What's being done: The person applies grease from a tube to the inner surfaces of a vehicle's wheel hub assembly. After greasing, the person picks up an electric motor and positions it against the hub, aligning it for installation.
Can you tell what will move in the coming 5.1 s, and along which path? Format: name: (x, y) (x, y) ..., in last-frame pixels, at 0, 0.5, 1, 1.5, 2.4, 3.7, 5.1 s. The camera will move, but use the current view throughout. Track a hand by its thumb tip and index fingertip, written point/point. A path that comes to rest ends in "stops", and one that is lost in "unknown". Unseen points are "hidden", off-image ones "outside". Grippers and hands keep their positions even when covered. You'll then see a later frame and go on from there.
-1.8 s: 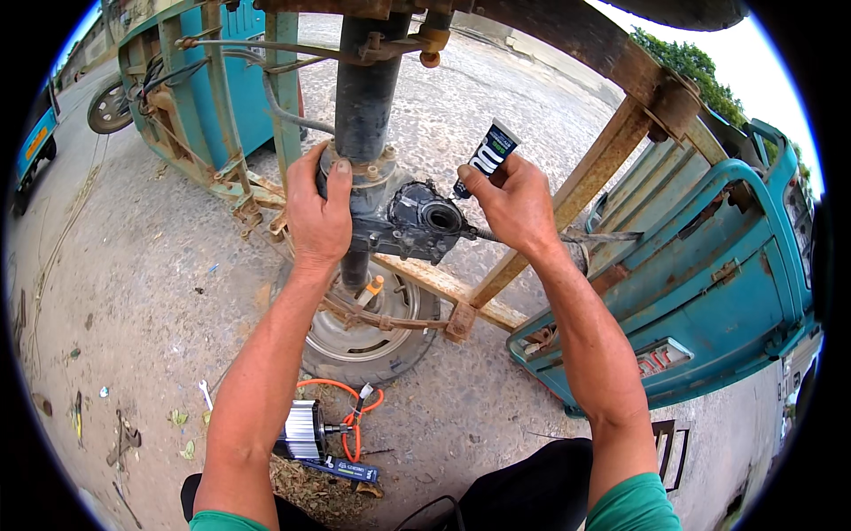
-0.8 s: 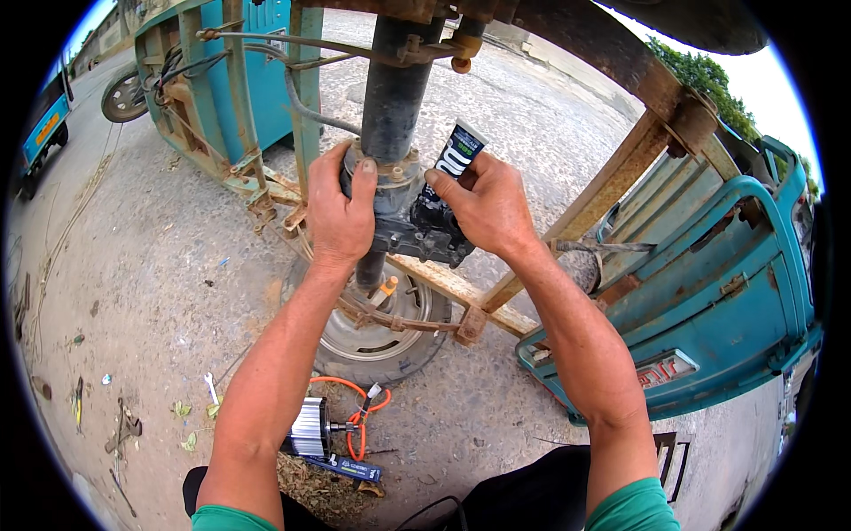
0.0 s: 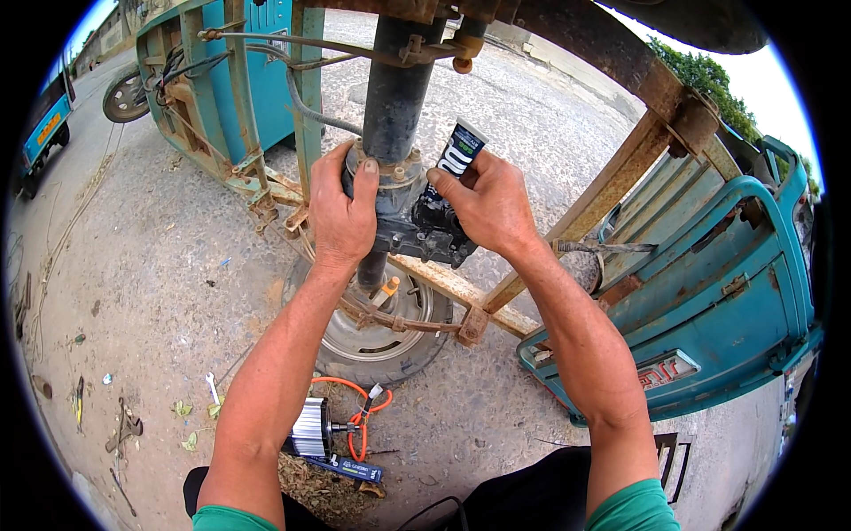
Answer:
dark blue grease tube: (451, 162) (459, 162) (468, 161) (464, 165) (451, 166) (459, 163) (451, 181)
right hand: (434, 178)/(453, 183) (439, 181)/(461, 187) (448, 180)/(465, 185) (446, 184)/(468, 188) (424, 183)/(442, 188) (430, 183)/(447, 191) (428, 202)/(449, 205)

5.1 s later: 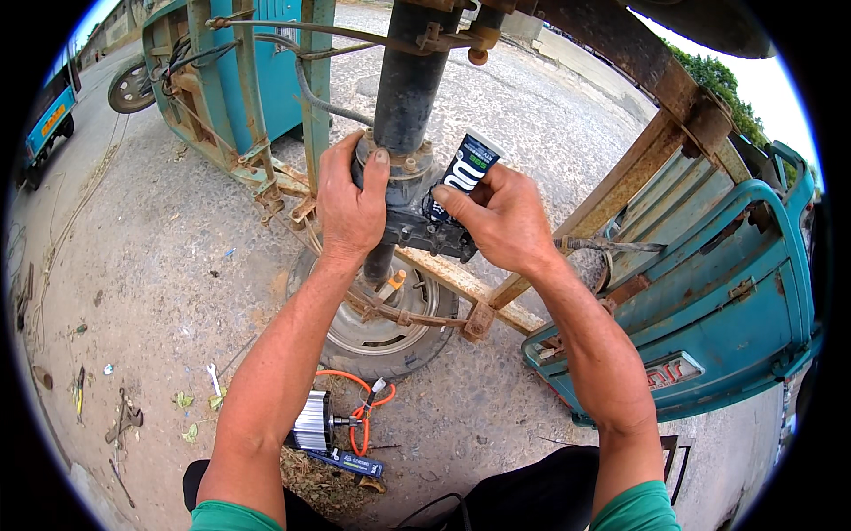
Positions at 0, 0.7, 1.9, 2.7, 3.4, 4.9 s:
dark blue grease tube: (461, 174) (471, 174) (497, 186) (502, 187) (511, 190) (530, 183)
right hand: (438, 195)/(459, 198) (445, 197)/(466, 202) (471, 204)/(490, 212) (475, 209)/(496, 215) (485, 210)/(503, 217) (504, 196)/(518, 207)

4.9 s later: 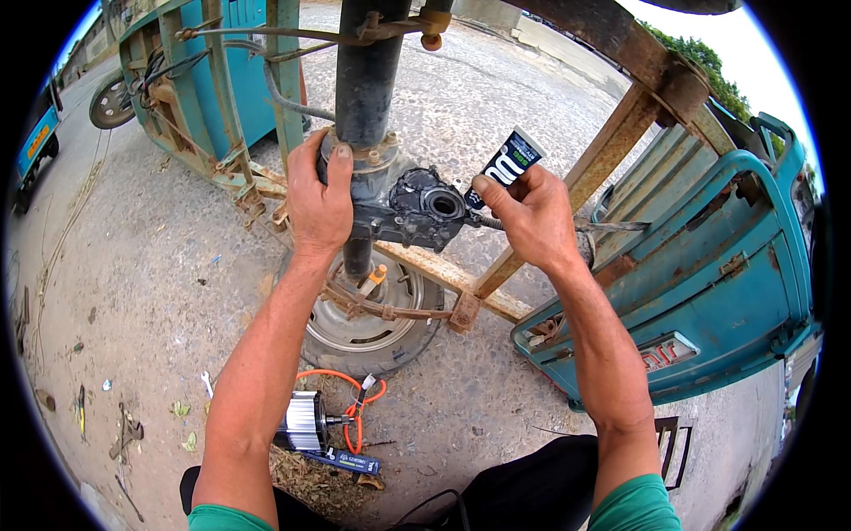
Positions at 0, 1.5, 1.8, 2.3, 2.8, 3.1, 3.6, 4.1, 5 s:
dark blue grease tube: (503, 167) (495, 156) (490, 146) (496, 151) (490, 149) (488, 148) (494, 153) (488, 151) (488, 147)
right hand: (475, 183)/(493, 194) (468, 167)/(483, 174) (462, 155)/(477, 165) (469, 159)/(481, 169) (464, 159)/(480, 170) (465, 158)/(480, 171) (470, 163)/(485, 173) (462, 163)/(479, 172) (460, 159)/(478, 168)

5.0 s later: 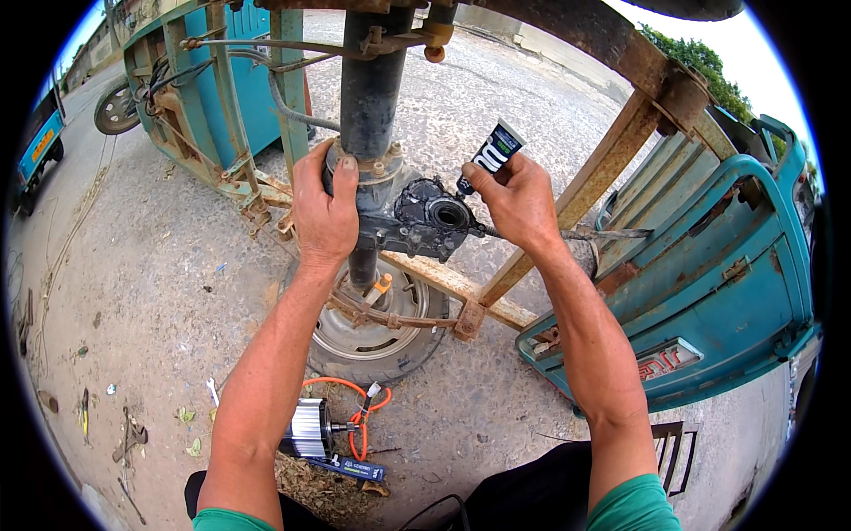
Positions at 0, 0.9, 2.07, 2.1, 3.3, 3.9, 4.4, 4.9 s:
dark blue grease tube: (489, 157) (521, 159) (518, 220) (505, 238) (350, 402) (353, 392) (336, 394) (325, 398)
right hand: (462, 168)/(480, 177) (496, 157)/(501, 175) (523, 208)/(489, 210) (503, 236)/(472, 232) (340, 403)/(342, 405) (348, 383)/(347, 397) (337, 381)/(331, 391) (327, 391)/(323, 403)

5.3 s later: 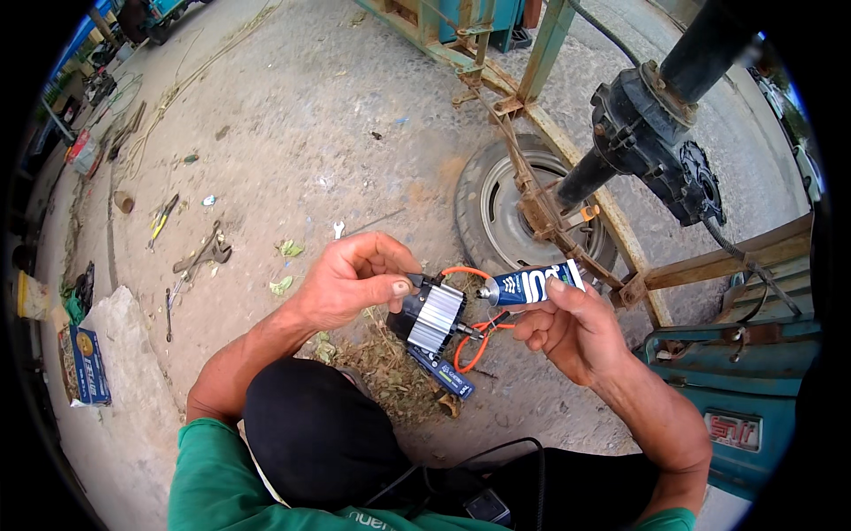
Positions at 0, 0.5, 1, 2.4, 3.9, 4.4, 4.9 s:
dark blue grease tube: (533, 285) (543, 279) (535, 281) (535, 276) (317, 294) (326, 324) (326, 324)
small black tube cap: (416, 280) (466, 281) (464, 284) (476, 271) (299, 320) (318, 347) (318, 347)
left hand: (404, 288)/(406, 272) (445, 283)/(456, 263) (444, 293)/(447, 271) (474, 279)/(468, 261) (293, 320)/(300, 329) (312, 349)/(312, 357) (380, 300)/(386, 311)
right hand: (554, 279)/(520, 287) (568, 275)/(529, 280) (561, 277)/(524, 269) (551, 269)/(529, 268) (498, 317)/(494, 309) (490, 331)/(489, 328) (479, 306)/(484, 305)

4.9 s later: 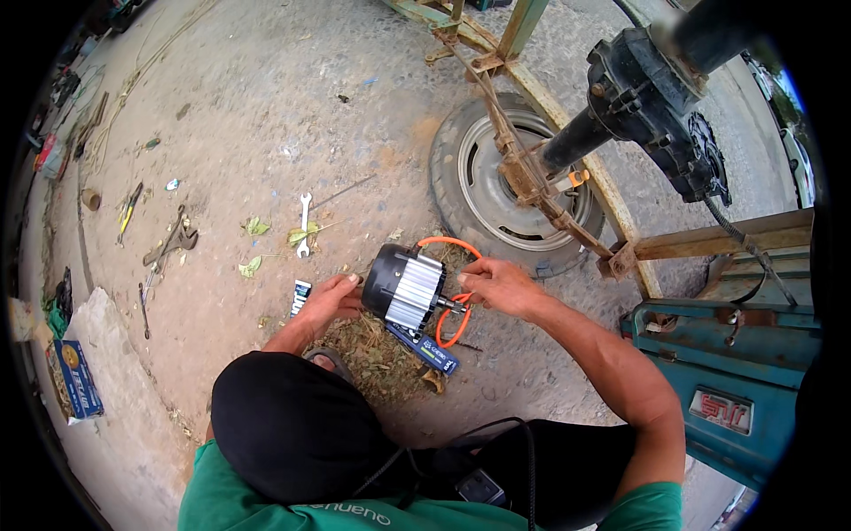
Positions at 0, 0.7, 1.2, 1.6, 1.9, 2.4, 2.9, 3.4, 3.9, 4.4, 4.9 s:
black and silver electric motor with orange cable: (403, 287) (403, 286) (474, 272) (643, 302) (781, 314) hidden hidden hidden hidden (797, 165) (777, 158)
left hand: (353, 275)/(361, 285) (360, 268)/(376, 276) (397, 292)/(392, 208) (520, 406)/(506, 160) (702, 459)/(626, 104) unknown
right hand: (459, 278)/(465, 276) (415, 321)/(441, 258) (458, 336)/(506, 243) (570, 388)/(599, 236) (645, 405)/(698, 233) (746, 406)/(761, 270) (789, 387)/(800, 227) unknown

